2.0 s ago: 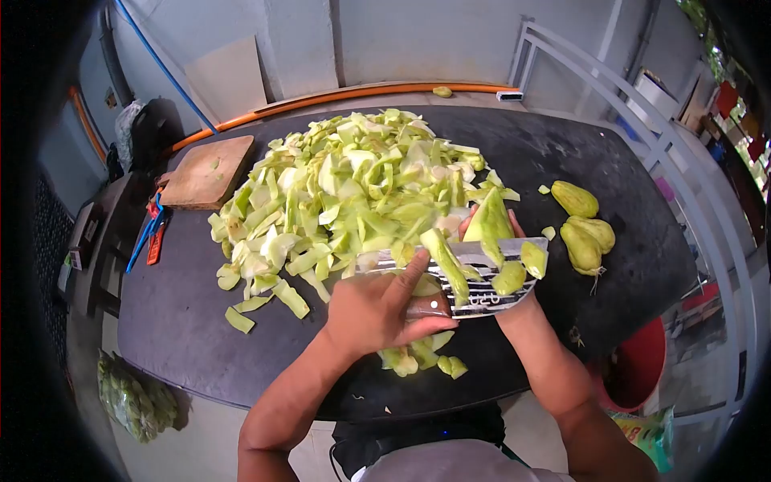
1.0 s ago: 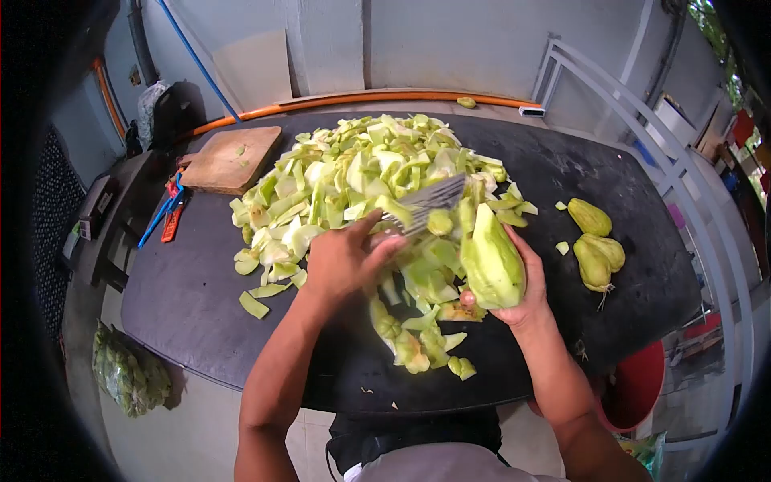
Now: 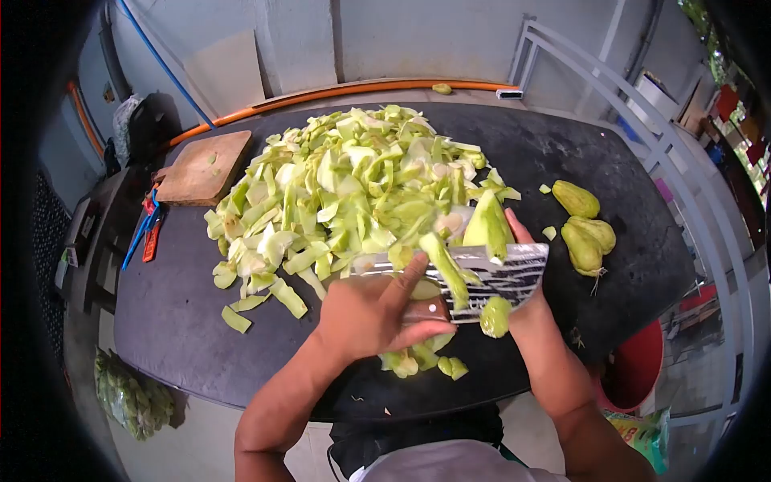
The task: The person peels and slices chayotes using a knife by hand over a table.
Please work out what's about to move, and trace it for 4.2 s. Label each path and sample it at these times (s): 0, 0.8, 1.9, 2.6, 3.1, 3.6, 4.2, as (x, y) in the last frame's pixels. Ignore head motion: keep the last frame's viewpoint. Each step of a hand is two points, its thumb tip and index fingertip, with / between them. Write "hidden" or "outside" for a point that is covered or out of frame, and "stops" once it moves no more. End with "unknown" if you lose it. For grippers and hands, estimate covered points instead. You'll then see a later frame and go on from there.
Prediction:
striped cleaver with wooden handle: (470, 281) (382, 215) (449, 278) (385, 173) (468, 243) (469, 250) (482, 265)
peeled chayote, later halved: (487, 233) (478, 256) (480, 231) (493, 219) (499, 233) (503, 234) (491, 244)
left hand: (440, 335)/(423, 247) (380, 255)/(344, 216) (422, 318)/(404, 245) (375, 225)/(378, 223) (449, 300)/(439, 287) (447, 308)/(435, 299) (460, 310)/(443, 297)
right hand: (511, 218)/(482, 211) (494, 217)/(462, 213) (507, 214)/(474, 199) (518, 182)/(495, 188) (526, 190)/(512, 200) (540, 183)/(521, 194) (519, 207)/(506, 211)

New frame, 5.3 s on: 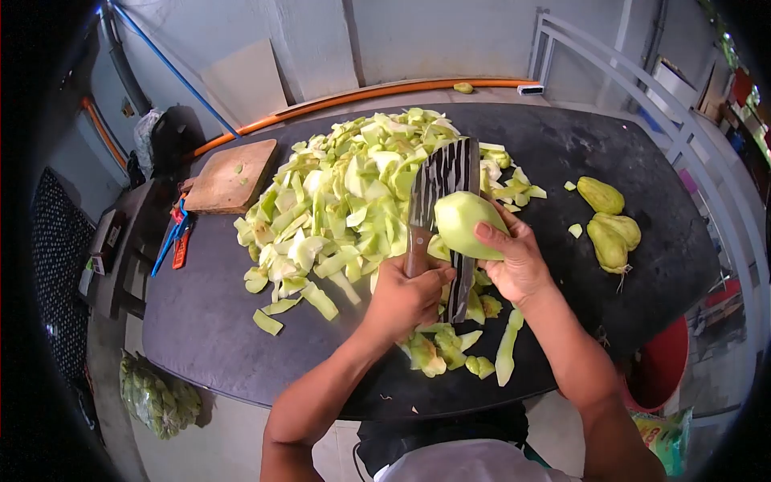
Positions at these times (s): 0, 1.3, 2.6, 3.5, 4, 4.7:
striped cleaver with wooden handle: (443, 211) (351, 179) (466, 239) (472, 237) (478, 239) (453, 224)
peeled chayote, later halved: (470, 225) (505, 212) (525, 222) (514, 246) (516, 245) (517, 228)
peeled chayote half: hidden (479, 280) (506, 312) stops
left hand: (449, 271)/(447, 275) (365, 216)/(359, 219) (447, 270)/(454, 296) (458, 271)/(462, 296) (469, 286)/(463, 299) (443, 267)/(438, 280)
right hand: (478, 232)/(469, 205) (568, 190)/(517, 174) (548, 177)/(518, 167) (518, 196)/(489, 189) (525, 194)/(513, 178) (565, 182)/(513, 179)

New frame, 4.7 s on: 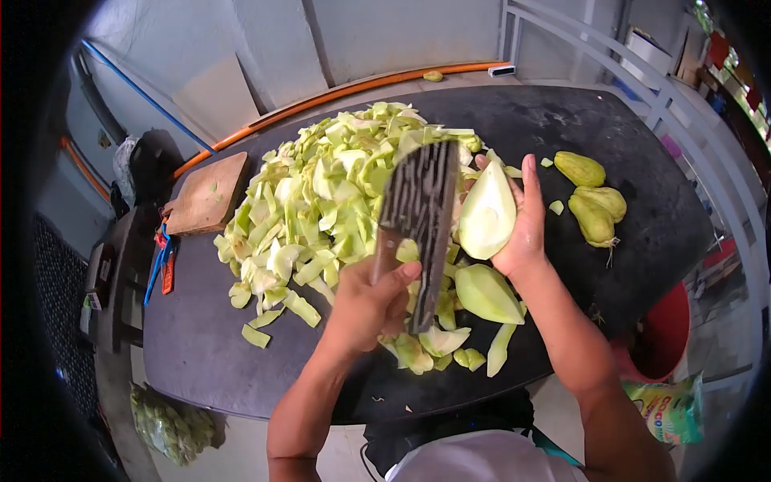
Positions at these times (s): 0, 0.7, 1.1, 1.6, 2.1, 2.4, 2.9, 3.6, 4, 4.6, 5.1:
striped cleaver with wooden handle: (418, 217) (426, 223) (427, 224) (436, 222) (427, 208) (427, 197) (520, 262) (503, 241) (449, 208) (348, 182) (348, 181)
peeled chayote, later halved: (488, 213) (480, 224) (472, 235) (467, 239) (470, 227) (488, 214) (519, 214) (492, 214) (476, 226) (696, 310) hidden
left hand: (412, 263)/(410, 277) (419, 266)/(419, 285) (424, 270)/(423, 289) (441, 272)/(424, 297) (426, 261)/(429, 277) (413, 275)/(407, 257) (469, 322)/(468, 276) (459, 307)/(453, 261) (428, 269)/(415, 262) (354, 242)/(345, 226) (347, 240)/(345, 222)
right hand: (534, 159)/(479, 162) (501, 169)/(461, 174) (481, 192)/(447, 189) (461, 202)/(444, 193) (488, 178)/(455, 180) (544, 171)/(489, 163) (576, 191)/(527, 178) (508, 206)/(494, 181) (509, 181)/(468, 175) (712, 292)/(706, 285) (671, 260)/(686, 239)

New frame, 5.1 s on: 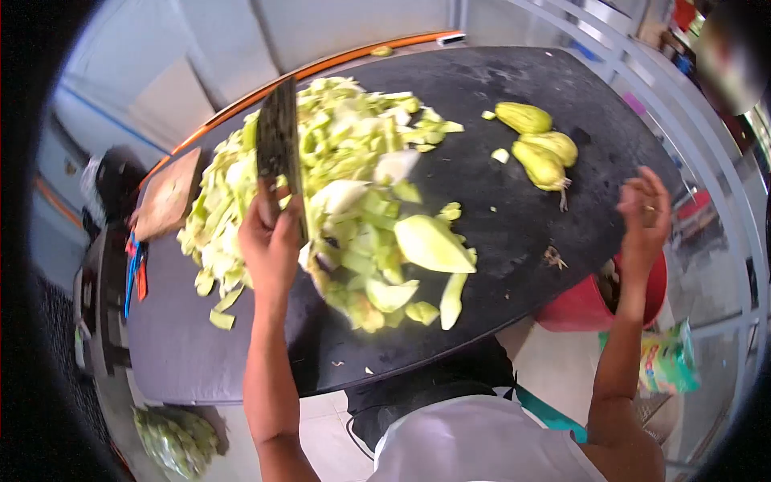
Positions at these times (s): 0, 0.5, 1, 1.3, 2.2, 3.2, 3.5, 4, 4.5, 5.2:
striped cleaver with wooden handle: (279, 151) (272, 154) (276, 152) (330, 177) (364, 171) (351, 176) (355, 174) (349, 159) (445, 200) (436, 185)
peeled chayote half: (432, 245) (419, 187) (450, 131) (404, 147) (403, 166) (397, 178) (393, 183) (414, 170) (433, 160) (417, 170)
left hand: (284, 206)/(282, 190) (286, 204)/(280, 200) (293, 200)/(291, 203) (323, 212)/(341, 230) (361, 224)/(353, 246) (348, 217)/(348, 240) (355, 216)/(358, 233) (349, 223)/(340, 212) (405, 271)/(390, 219) (396, 254)/(380, 211)
right hand: (626, 193)/(641, 171) (416, 200)/(403, 169) (465, 92)/(425, 102) (405, 110)/(385, 98) (427, 103)/(375, 117) (403, 112)/(360, 126) (388, 118)/(357, 133) (454, 107)/(393, 120) (497, 115)/(422, 109) (447, 127)/(414, 147)

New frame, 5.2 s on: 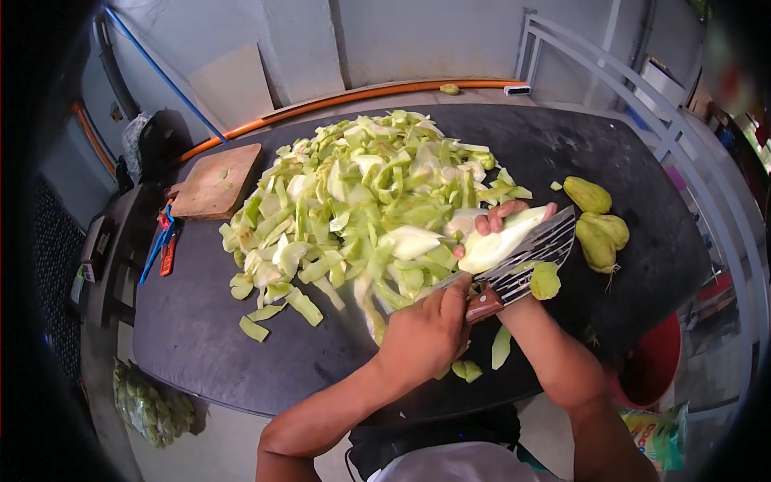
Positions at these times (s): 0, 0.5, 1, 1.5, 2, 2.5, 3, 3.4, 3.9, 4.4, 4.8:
striped cleaver with wooden handle: (518, 260) (465, 217) (469, 327) (435, 272) (433, 156) (339, 201) (361, 205) (435, 190) (502, 277) (432, 236) (423, 205)
peeled chayote half: (501, 241) (483, 251) (653, 239) (649, 377) hidden hidden hidden hidden hidden hidden hidden
green chayote with sprout: (595, 246) (595, 246) (595, 246) (595, 246) (595, 246) (595, 246) (591, 239) (511, 238) (485, 248) (502, 281) (523, 218)
small heap of chayote peels: (464, 361) (464, 361) (452, 378) (411, 278) (412, 230) (412, 230) hidden hidden hidden hidden hidden
left hand: (465, 316)/(462, 274) (430, 275)/(420, 247) (439, 367)/(435, 343) (409, 291)/(389, 287) (403, 203)/(390, 203) (344, 235)/(343, 241) (367, 251)/(368, 257) (415, 252)/(406, 235) (442, 306)/(454, 271) (393, 270)/(390, 255) (394, 252)/(384, 242)
right hand: (541, 209)/(506, 219) (516, 186)/(473, 180) (693, 198)/(657, 170) (675, 362)/(660, 362) (670, 395)/(669, 376) outside/(473, 478) (581, 256)/(594, 228) (503, 229)/(500, 216) (482, 264)/(483, 244) (496, 286)/(485, 265) (517, 236)/(509, 207)

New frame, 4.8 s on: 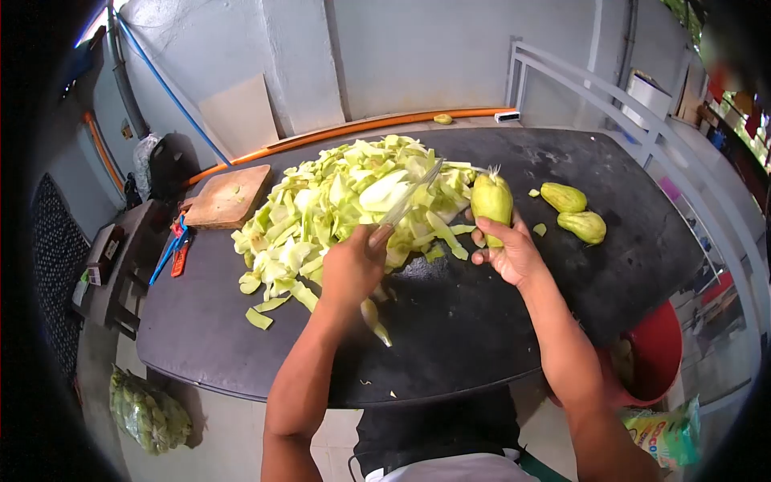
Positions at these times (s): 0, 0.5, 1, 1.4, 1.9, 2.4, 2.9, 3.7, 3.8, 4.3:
striped cleaver with wooden handle: (407, 202) (482, 255) (488, 261) (483, 262) (443, 241) (403, 219) (459, 231) (412, 225) (419, 216) (484, 258)
green chayote with sprout: (492, 208) (466, 234) (467, 234) (465, 235) (464, 238) (471, 231) (475, 227) (470, 235) (472, 236) (465, 243)
left hand: (384, 242)/(376, 234) (439, 280)/(443, 246) (432, 289)/(444, 248) (428, 290)/(438, 249) (401, 272)/(404, 241) (374, 255)/(368, 250) (421, 267)/(420, 247) (384, 254)/(380, 246) (390, 254)/(385, 247) (433, 282)/(438, 256)
right hand: (484, 219)/(480, 202) (452, 258)/(465, 221) (456, 248)/(467, 219) (455, 251)/(466, 220) (444, 258)/(451, 249) (449, 248)/(476, 210) (466, 235)/(464, 240) (457, 255)/(459, 231) (466, 244)/(465, 236) (472, 252)/(470, 238)

